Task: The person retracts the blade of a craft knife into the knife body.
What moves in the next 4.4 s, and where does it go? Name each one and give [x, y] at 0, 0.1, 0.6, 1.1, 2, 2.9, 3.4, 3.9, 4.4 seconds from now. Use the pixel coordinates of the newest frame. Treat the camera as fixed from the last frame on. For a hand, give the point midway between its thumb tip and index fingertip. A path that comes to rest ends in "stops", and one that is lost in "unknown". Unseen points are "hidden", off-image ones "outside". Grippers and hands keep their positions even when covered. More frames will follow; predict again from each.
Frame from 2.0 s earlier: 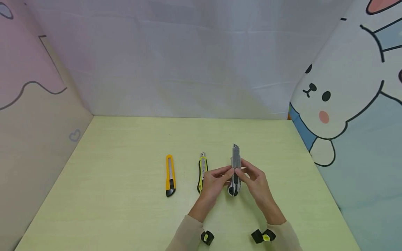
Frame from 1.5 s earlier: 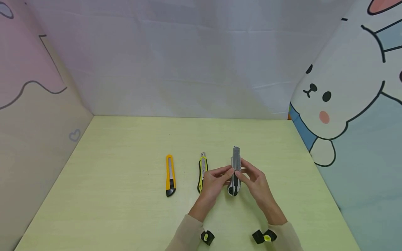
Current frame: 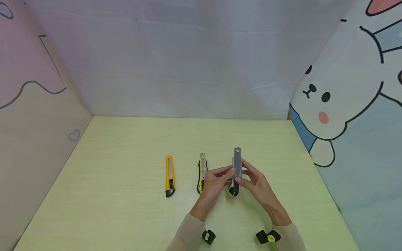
right hand: [236, 168] [237, 167] [238, 165] [238, 164] [240, 168] [239, 170] [239, 172] [242, 169] [245, 167]

